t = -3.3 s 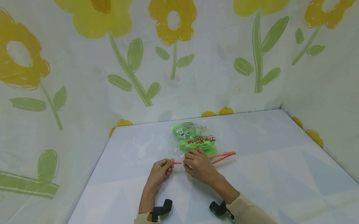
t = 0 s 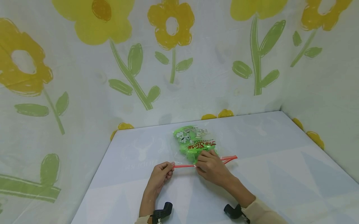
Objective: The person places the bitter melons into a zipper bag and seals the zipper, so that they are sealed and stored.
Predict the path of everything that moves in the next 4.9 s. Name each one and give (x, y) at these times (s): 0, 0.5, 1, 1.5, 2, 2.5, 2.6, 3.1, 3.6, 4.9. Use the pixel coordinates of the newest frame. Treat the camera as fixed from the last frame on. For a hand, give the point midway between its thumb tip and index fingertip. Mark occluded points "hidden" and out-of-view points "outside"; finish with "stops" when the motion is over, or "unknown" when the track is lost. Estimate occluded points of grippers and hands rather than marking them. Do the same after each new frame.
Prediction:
right hand: (196, 168) (198, 169) (201, 169) (204, 169) (207, 168) (209, 168) (209, 168) (212, 168) (216, 168) (224, 168)

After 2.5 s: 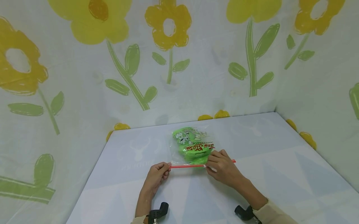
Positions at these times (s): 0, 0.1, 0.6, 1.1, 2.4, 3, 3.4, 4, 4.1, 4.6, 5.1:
right hand: (206, 168) (206, 168) (209, 168) (213, 168) (220, 168) (225, 168) (226, 168) (229, 168) (230, 168) (232, 167) (233, 167)

